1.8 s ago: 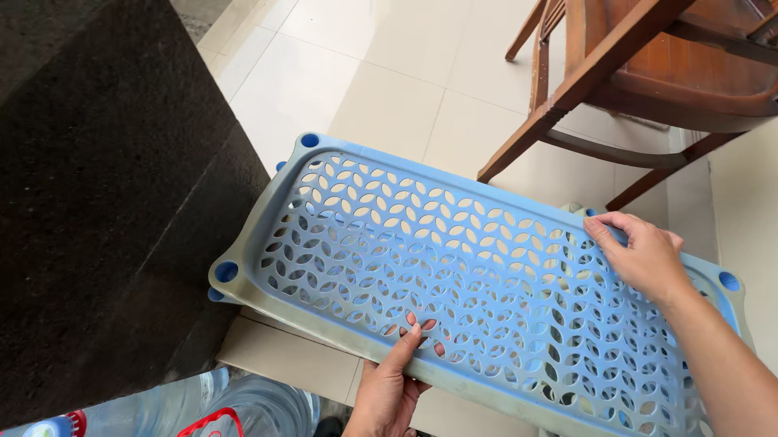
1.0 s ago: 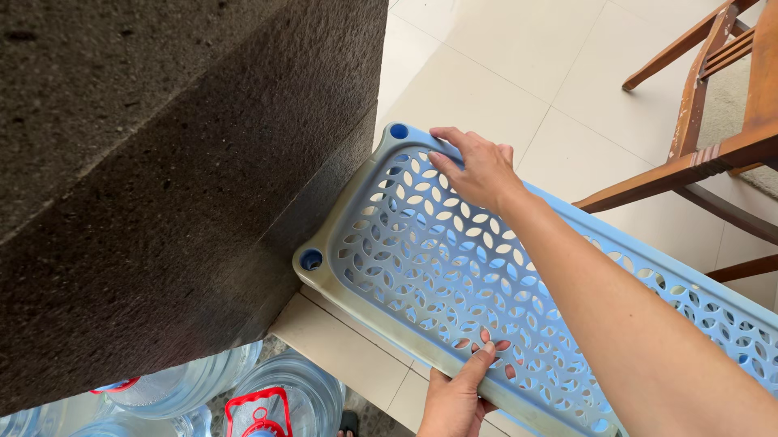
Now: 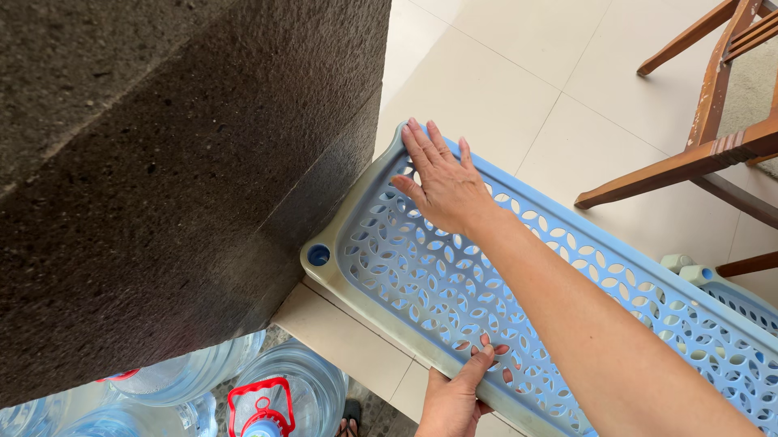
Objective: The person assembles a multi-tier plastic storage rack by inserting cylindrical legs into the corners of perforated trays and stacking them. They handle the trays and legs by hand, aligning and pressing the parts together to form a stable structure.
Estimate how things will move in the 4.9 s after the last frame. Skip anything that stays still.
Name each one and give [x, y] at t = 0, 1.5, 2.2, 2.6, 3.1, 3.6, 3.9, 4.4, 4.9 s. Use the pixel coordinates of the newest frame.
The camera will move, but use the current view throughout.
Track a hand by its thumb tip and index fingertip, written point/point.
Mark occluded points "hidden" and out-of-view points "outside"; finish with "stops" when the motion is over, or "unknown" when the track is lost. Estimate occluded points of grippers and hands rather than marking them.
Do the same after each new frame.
blue perforated plastic tray: [559, 306] [544, 291] [554, 288] [554, 288] [484, 266] [495, 271] [495, 274] [500, 270] [514, 274]
left hand: [487, 349]/[483, 343] [339, 277]/[337, 264] [367, 300]/[344, 270] [742, 337]/[755, 309] outside/[766, 311] outside/[759, 325] outside/[756, 321] outside/[763, 317] outside
right hand: [391, 179]/[406, 119] [343, 306]/[316, 247] [414, 253]/[425, 201] outside [748, 359]/[753, 324] [737, 348]/[738, 330] [733, 348]/[738, 328] [745, 365]/[745, 340] outside

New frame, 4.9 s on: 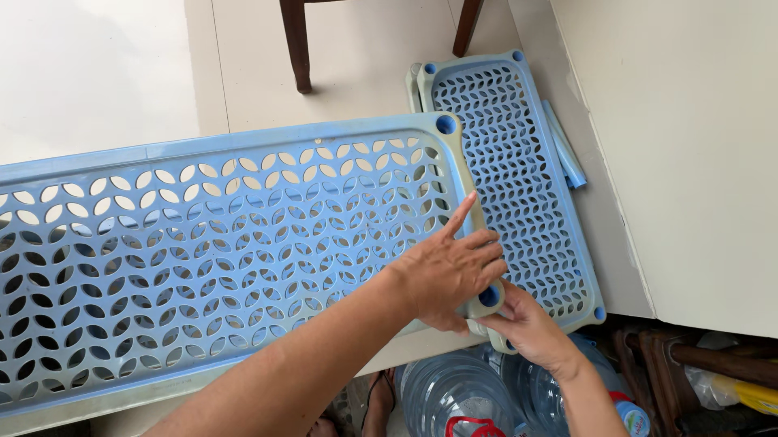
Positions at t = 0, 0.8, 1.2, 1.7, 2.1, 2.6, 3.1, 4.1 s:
blue perforated plastic tray: [201, 265] [187, 265] [166, 275] [224, 277] [238, 255] stops
left hand: [463, 344]/[500, 264] [445, 377]/[412, 235] [423, 270]/[359, 174] [262, 227]/[180, 178] outside outside outside [513, 165]/[512, 141]
right hand: [480, 318]/[473, 294] [444, 229]/[502, 160] [477, 43]/outside [342, 83]/[382, 51] outside outside outside [585, 148]/[586, 142]

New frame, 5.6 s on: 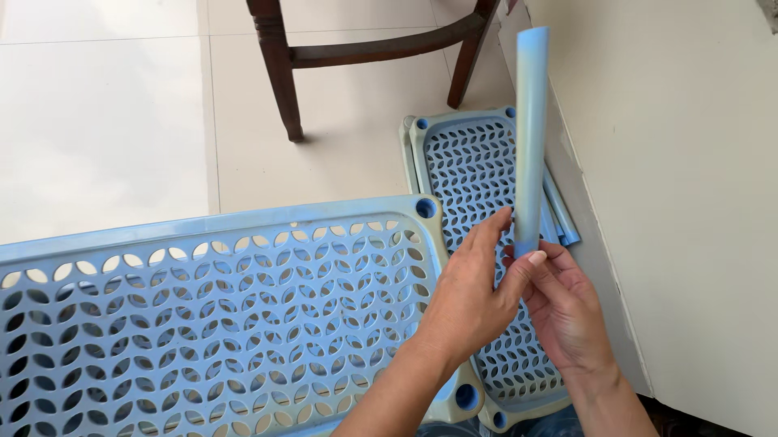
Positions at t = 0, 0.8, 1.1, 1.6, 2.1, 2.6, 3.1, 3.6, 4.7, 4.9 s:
blue plastic tube leg: [530, 146] outside outside outside outside outside stops
blue plastic tube leg: hidden hidden hidden hidden hidden hidden hidden [566, 200] [64, 169] outside
left hand: [530, 257]/[507, 213] outside outside outside outside [130, 263]/[39, 215] [526, 222]/[528, 200] [580, 235]/[565, 222] [264, 264]/[249, 222] [28, 370]/[8, 335]
right hand: [534, 261]/[527, 245] outside outside outside outside [6, 197]/[18, 165] [572, 207]/[572, 207] [572, 237]/[567, 235] [271, 294]/[261, 246] [1, 399]/outside

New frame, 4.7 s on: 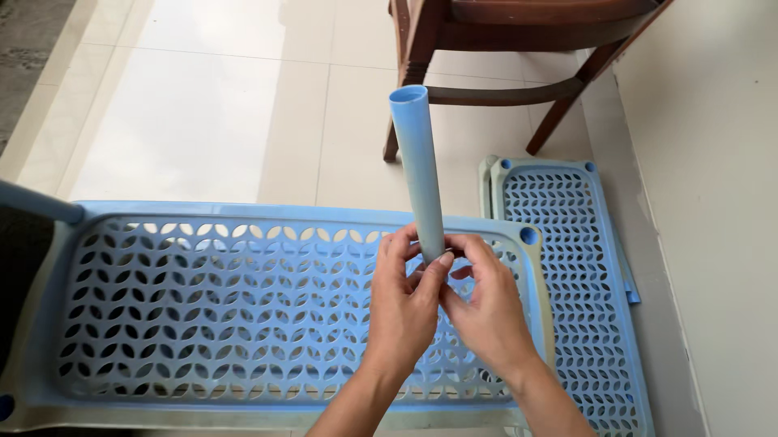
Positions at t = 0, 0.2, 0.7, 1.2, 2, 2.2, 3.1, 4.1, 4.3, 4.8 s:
blue plastic tube leg: [421, 176] [185, 240] outside outside outside outside outside hidden hidden hidden
blue plastic tube leg: hidden hidden hidden hidden hidden hidden hidden [603, 258] [606, 257] [618, 200]
left hand: [447, 254]/[436, 225] [285, 294]/[271, 269] outside outside outside outside [338, 299]/[332, 277] [611, 270]/[596, 259] [619, 267]/[605, 258] [638, 247]/[604, 231]
right hand: [433, 279]/[435, 243] [263, 310]/[258, 282] outside outside [22, 427]/outside [31, 420]/[30, 399] [355, 247]/[360, 232] [609, 279]/[613, 291] [611, 277]/[610, 279] [620, 284]/[614, 280]

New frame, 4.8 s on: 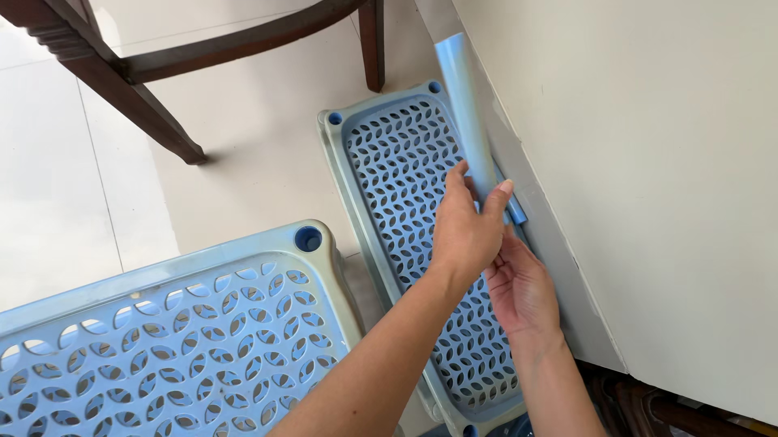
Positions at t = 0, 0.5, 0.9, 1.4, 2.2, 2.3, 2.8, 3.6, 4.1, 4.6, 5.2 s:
blue plastic tube leg: [469, 121] [267, 115] [306, 147] [270, 193] [285, 181] stops
blue plastic tube leg: [513, 204] [513, 204] [513, 204] [513, 204] [513, 204] [513, 204] [505, 171] [459, 166] [444, 302] outside outside
left hand: [508, 185]/[466, 172] [319, 217]/[315, 182] [321, 236]/[316, 191] [300, 253]/[272, 167] [352, 293]/[288, 257] [446, 286]/[424, 250] [509, 208]/[491, 200] [492, 231]/[475, 217] outside/[432, 401] outside outside/[389, 426]
right hand: [510, 234]/[503, 228] [301, 242]/[304, 222] [297, 246]/[294, 208] [314, 248]/[306, 222] [388, 239]/[395, 203] [462, 216]/[462, 206] [524, 212]/[527, 218] [492, 276]/[480, 273] outside/[411, 403] outside/[419, 428] outside

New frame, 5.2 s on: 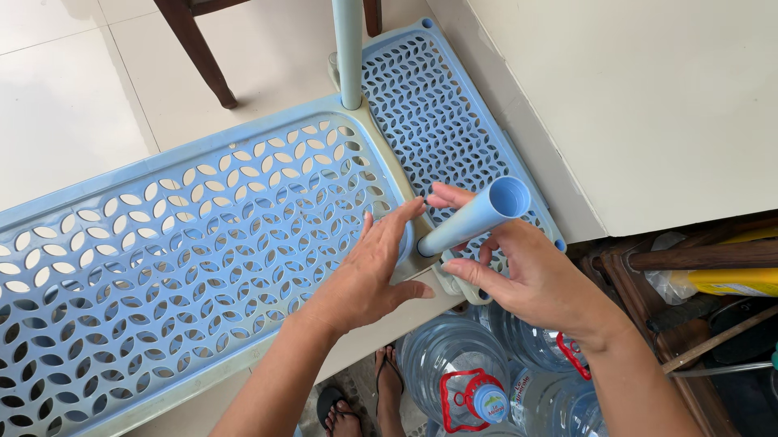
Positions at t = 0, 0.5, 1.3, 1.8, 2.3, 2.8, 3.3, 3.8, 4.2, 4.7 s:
blue perforated plastic tray: [444, 148] [444, 148] [444, 148] [448, 164] [450, 158] [479, 154] [565, 73] [296, 141] [106, 267] [132, 270]
blue plastic tube leg: [474, 218] [459, 235] [421, 275] [421, 275] [421, 275] [421, 275] [421, 275] hidden hidden hidden
left hand: [434, 288]/[427, 201] [420, 281]/[434, 234] [453, 154]/[439, 151] [433, 171]/[395, 176] [432, 178]/[390, 187] [410, 153]/[389, 175] [465, 93]/[456, 100] [181, 310]/[247, 271] outside/[98, 402] outside/[124, 394]
right hand: [457, 270]/[447, 203] [422, 250]/[438, 232] [509, 203]/[516, 199] [515, 197]/[528, 189] [525, 187]/[533, 186] [559, 189]/[556, 190] [703, 175]/[702, 167] [560, 10]/[551, 14] [272, 12]/[265, 6] [261, 27]/[261, 24]

